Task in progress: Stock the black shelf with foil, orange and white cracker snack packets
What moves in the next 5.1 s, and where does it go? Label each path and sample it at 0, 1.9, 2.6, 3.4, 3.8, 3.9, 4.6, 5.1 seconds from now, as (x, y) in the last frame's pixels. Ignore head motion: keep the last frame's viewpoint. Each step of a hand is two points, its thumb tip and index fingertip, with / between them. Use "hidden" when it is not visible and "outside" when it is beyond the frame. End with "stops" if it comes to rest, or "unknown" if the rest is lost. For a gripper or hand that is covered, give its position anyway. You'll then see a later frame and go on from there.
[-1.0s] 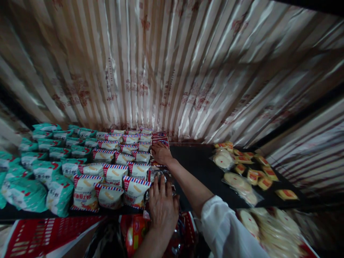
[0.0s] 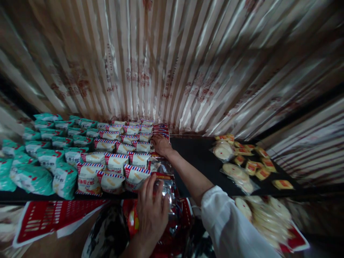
red and silver foil packet: hidden (172, 213) (171, 252) outside (197, 228) (190, 209) (160, 161) (159, 160)
right hand: (153, 141)/(150, 140) (168, 218)/(165, 221) outside outside/(212, 246) (211, 225)/(201, 203) (197, 199)/(189, 183) (165, 154)/(161, 148) (161, 153)/(158, 147)

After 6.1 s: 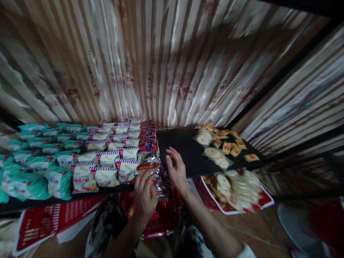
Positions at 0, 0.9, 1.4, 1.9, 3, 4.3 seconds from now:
red and silver foil packet: hidden hidden hidden (149, 223) (174, 213) (147, 146)
left hand: (150, 183)/(157, 174) (159, 220)/(163, 223) (156, 220)/(159, 220) (143, 215)/(143, 215) (169, 210)/(171, 210) (151, 173)/(151, 160)
right hand: (168, 156)/(166, 151) (169, 190)/(166, 186) unknown

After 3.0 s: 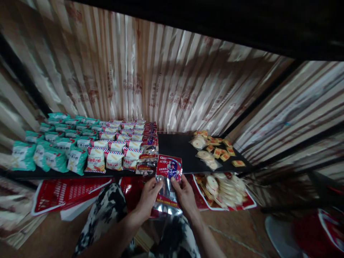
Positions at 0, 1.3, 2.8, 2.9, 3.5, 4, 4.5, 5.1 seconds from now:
red and silver foil packet: (167, 184) (151, 140) stops
left hand: (164, 180)/(165, 183) (152, 159)/(153, 150) (153, 158)/(156, 151) (153, 158)/(156, 151) (153, 159)/(156, 152) (153, 157)/(157, 151) (155, 151)/(154, 143) (157, 150)/(153, 143)
right hand: (173, 177)/(172, 172) (154, 137)/(157, 128) (156, 139)/(158, 133) stops

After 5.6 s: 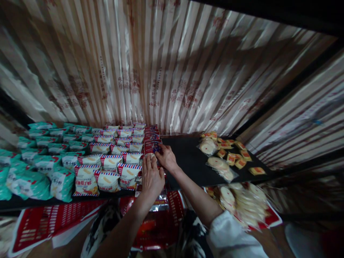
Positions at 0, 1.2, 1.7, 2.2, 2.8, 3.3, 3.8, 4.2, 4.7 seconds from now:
right hand: (157, 152)/(159, 144) (147, 144)/(146, 141) (145, 144)/(145, 140) (146, 142)/(147, 141) stops

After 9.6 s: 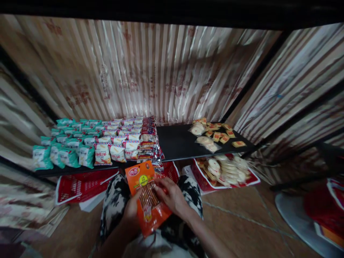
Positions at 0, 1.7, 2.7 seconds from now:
orange snack packet: (147, 196) (175, 130) (166, 124)
right hand: (156, 188)/(153, 182) (178, 137)/(179, 134) (169, 131)/(168, 129)

